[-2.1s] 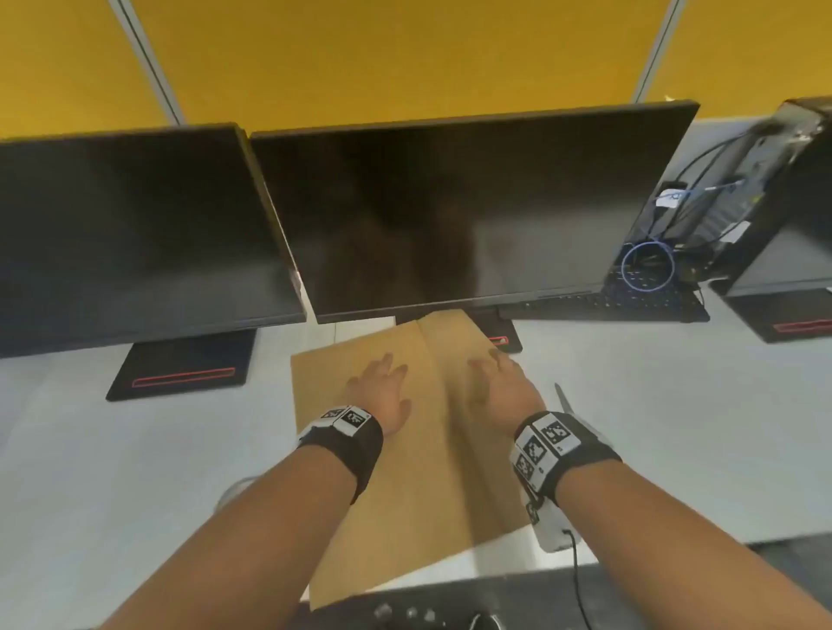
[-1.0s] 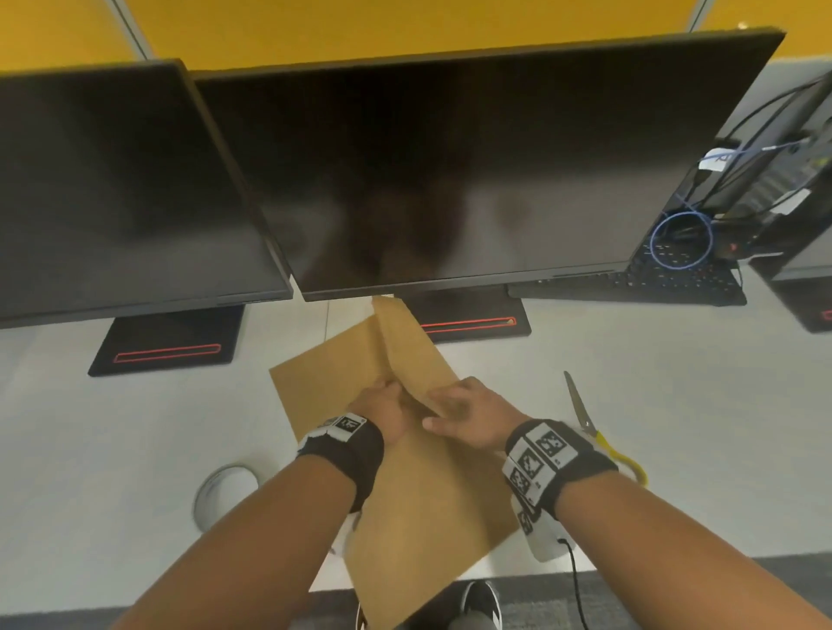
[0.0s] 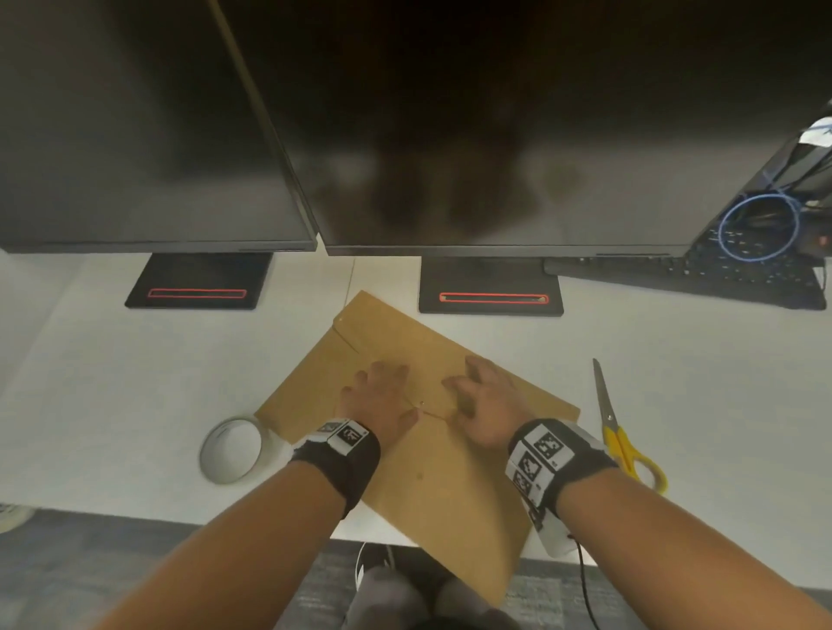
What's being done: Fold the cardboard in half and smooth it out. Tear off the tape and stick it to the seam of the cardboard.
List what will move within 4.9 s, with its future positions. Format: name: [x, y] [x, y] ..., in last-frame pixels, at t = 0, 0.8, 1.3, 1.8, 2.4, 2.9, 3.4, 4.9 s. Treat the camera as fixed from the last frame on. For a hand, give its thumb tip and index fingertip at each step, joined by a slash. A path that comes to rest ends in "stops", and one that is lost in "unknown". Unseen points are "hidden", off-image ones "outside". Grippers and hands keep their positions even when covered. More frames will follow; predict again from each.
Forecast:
brown cardboard sheet: [422, 435] [422, 412] [427, 411] [427, 411] [428, 429] stops
roll of clear tape: [233, 449] [233, 449] [205, 464] [217, 425] [227, 391] [227, 391] [223, 394] [396, 317]
left hand: [421, 406]/[404, 362] [377, 427]/[355, 376] [275, 467]/[273, 378] [250, 429]/[273, 362] [371, 433]/[382, 376] [377, 436]/[381, 379] [269, 387]/[259, 350] [401, 353]/[394, 311]
right hand: [453, 414]/[445, 374] [423, 404]/[428, 366] [411, 390]/[428, 361] [403, 392]/[420, 363] [387, 419]/[410, 372] [393, 425]/[414, 378] [387, 395]/[396, 369] [407, 316]/[409, 325]

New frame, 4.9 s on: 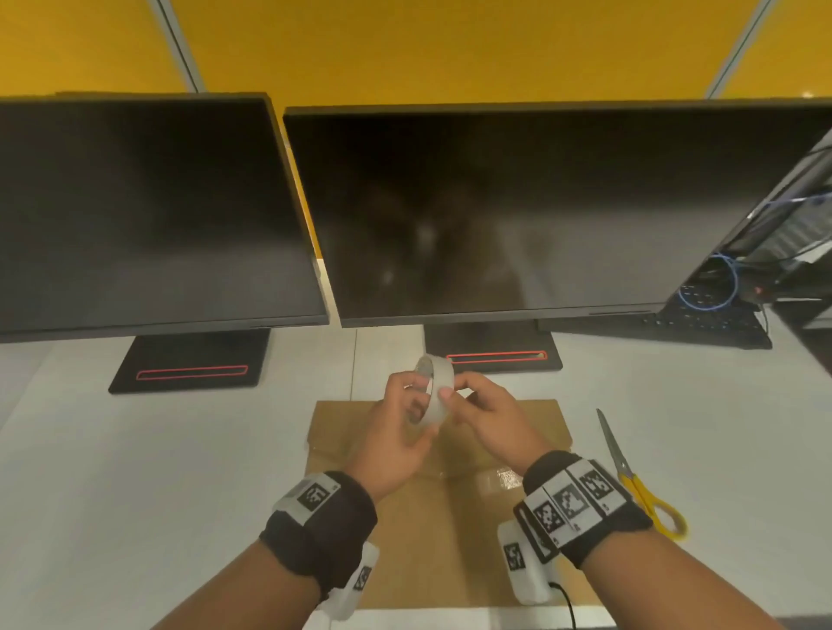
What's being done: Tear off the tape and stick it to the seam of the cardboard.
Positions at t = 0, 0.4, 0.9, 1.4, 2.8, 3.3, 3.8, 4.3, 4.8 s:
roll of clear tape: [432, 390] [438, 396] [446, 427] [428, 418] [420, 450] [416, 437] [426, 431] [427, 431] [423, 424]
left hand: [437, 425]/[433, 385] [422, 389]/[415, 356] [420, 404]/[451, 370] [401, 401]/[414, 385] [409, 416]/[419, 393] [401, 417]/[407, 400] [424, 424]/[421, 404] [421, 421]/[423, 403] [427, 416]/[424, 397]
right hand: [441, 388]/[441, 396] [464, 422]/[460, 426] [458, 428]/[461, 442] [457, 424]/[459, 441] [414, 409]/[415, 418] [420, 423]/[419, 416] [428, 423]/[418, 421] [418, 429]/[413, 421] [430, 434]/[411, 417]

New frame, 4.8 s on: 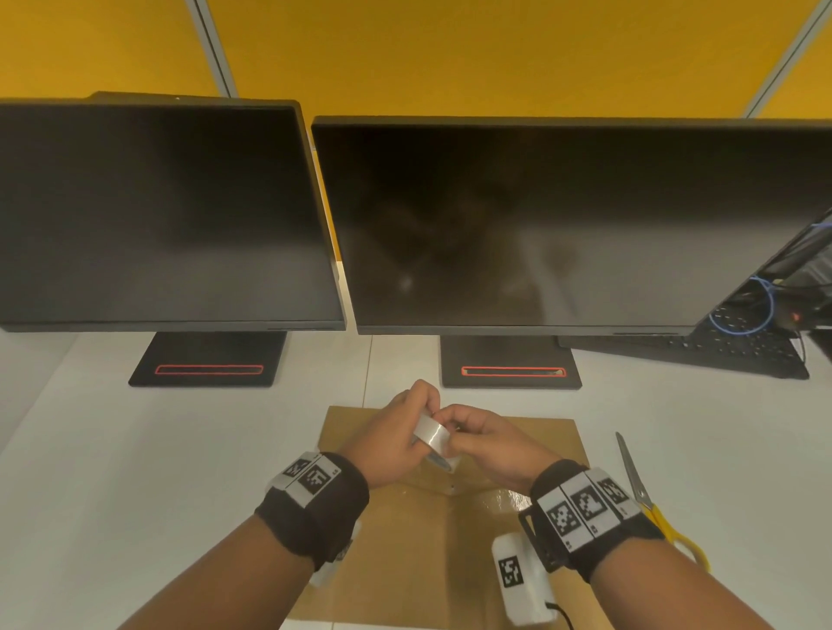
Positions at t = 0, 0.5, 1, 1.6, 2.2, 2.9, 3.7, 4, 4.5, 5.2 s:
roll of clear tape: [435, 440] [438, 434] [440, 427] [441, 434] [429, 448] [421, 474] [420, 470] [427, 434] [425, 435] [418, 450]
left hand: [440, 432]/[437, 412] [438, 425]/[440, 408] [450, 413]/[445, 396] [451, 420]/[446, 399] [432, 418]/[427, 403] [425, 447]/[437, 425] [427, 443]/[438, 422] [427, 417]/[430, 389] [408, 430]/[417, 427] [403, 440]/[407, 449]
right hand: [442, 451]/[423, 432] [444, 443]/[427, 428] [444, 427]/[431, 416] [457, 448]/[433, 417] [443, 431]/[433, 425] [432, 442]/[434, 433] [426, 441]/[432, 436] [425, 428]/[429, 399] [433, 438]/[429, 414] [428, 439]/[422, 439]

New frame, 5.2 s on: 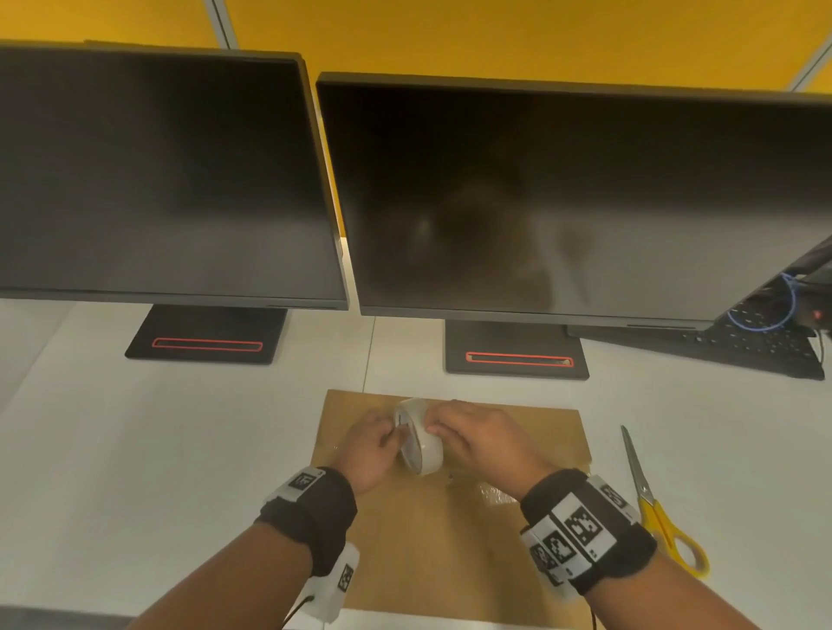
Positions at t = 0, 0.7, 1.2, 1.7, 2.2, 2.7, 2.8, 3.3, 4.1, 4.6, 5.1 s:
roll of clear tape: [419, 436] [424, 439] [419, 427] [420, 430] [416, 420] [425, 415] [429, 414] [429, 408] [427, 399] [437, 417] [462, 407]
left hand: [404, 425]/[408, 433] [403, 428]/[397, 447] [401, 419]/[396, 441] [399, 419]/[396, 433] [399, 414]/[397, 435] [409, 394]/[405, 415] [411, 392]/[409, 413] [413, 392]/[421, 401] [413, 388]/[416, 409] [420, 411]/[423, 437] [460, 433]/[455, 447]
right hand: [430, 428]/[424, 427] [450, 458]/[445, 417] [438, 406]/[430, 398] [443, 407]/[451, 416] [444, 406]/[448, 413] [439, 399]/[417, 422] [444, 396]/[425, 417] [445, 431]/[424, 418] [446, 414]/[438, 374] [459, 398]/[454, 399] [495, 378]/[487, 383]

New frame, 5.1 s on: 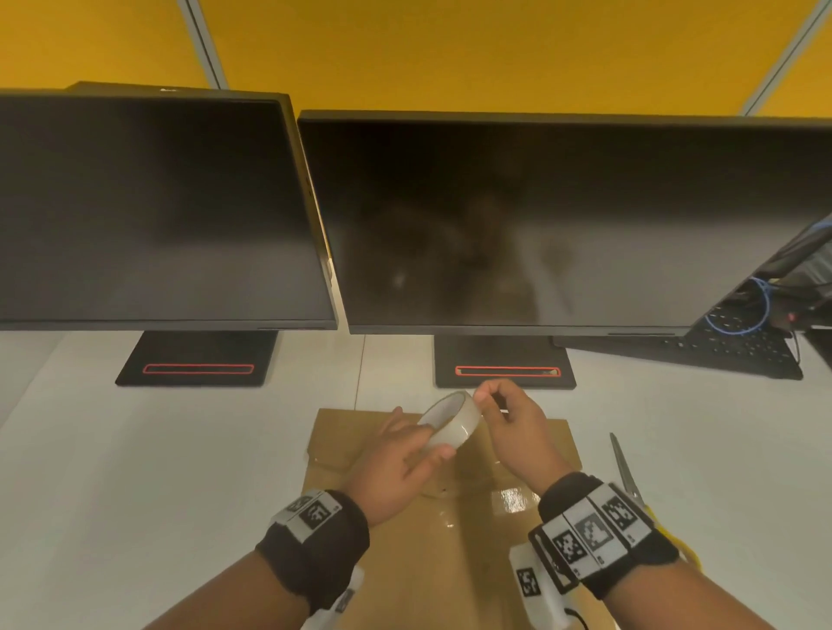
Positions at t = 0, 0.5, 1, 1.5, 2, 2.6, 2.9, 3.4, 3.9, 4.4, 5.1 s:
roll of clear tape: [450, 421] [464, 422] [486, 430] [475, 429] [452, 432] [397, 437] [369, 437] [341, 433] [324, 429] [319, 428] [310, 415]
left hand: [449, 447]/[445, 461] [472, 429]/[445, 452] [502, 430]/[470, 455] [488, 424]/[452, 450] [466, 425]/[441, 454] [408, 428]/[391, 452] [393, 423]/[368, 445] [360, 389]/[321, 422] [354, 404]/[315, 422] [341, 400]/[305, 421] [348, 414]/[309, 416]
right hand: [481, 390]/[474, 396] [511, 400]/[500, 408] [530, 420]/[522, 424] [532, 409]/[523, 416] [515, 411]/[509, 420] [463, 415]/[478, 426] [447, 428]/[452, 446] [440, 431]/[449, 445] [431, 444]/[436, 463] [438, 450]/[443, 463] [446, 460]/[448, 470]

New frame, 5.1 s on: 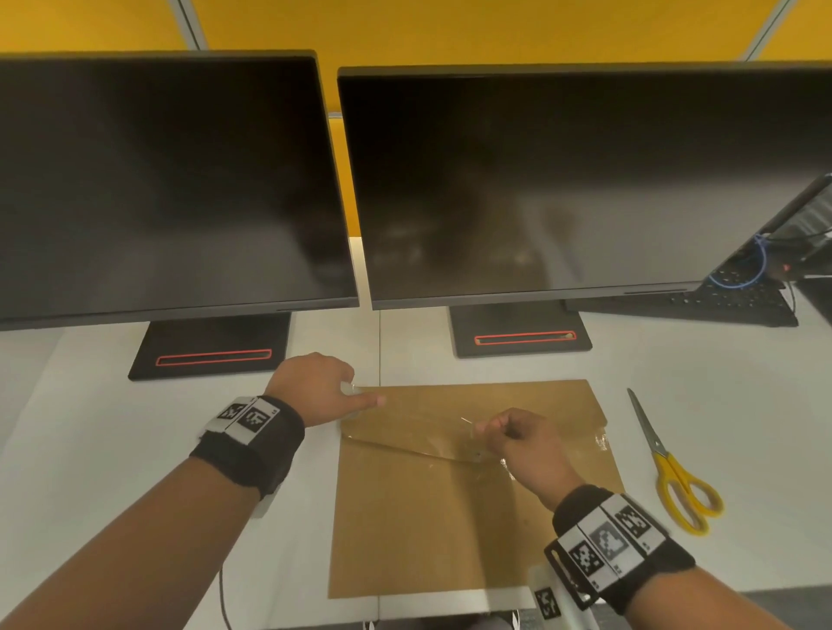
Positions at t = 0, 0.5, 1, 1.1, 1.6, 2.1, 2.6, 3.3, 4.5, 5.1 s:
roll of clear tape: [345, 392] [344, 401] [328, 412] [325, 414] [310, 425] [316, 429] [316, 430] hidden [328, 444] [325, 435]
left hand: [383, 389]/[342, 393] [370, 396]/[345, 392] [364, 418]/[349, 420] [365, 418]/[351, 422] [363, 422]/[356, 434] [353, 429]/[365, 441] [354, 431]/[361, 437] [365, 411]/[339, 431] [357, 438]/[329, 452] [347, 426]/[322, 431]
right hand: [482, 425]/[486, 435] [482, 438]/[488, 453] [481, 452]/[490, 462] [478, 454]/[489, 463] [477, 456]/[487, 463] [477, 462]/[485, 466] [488, 461]/[473, 462] [415, 475]/[387, 447] [395, 471]/[371, 439] [397, 484]/[368, 444]

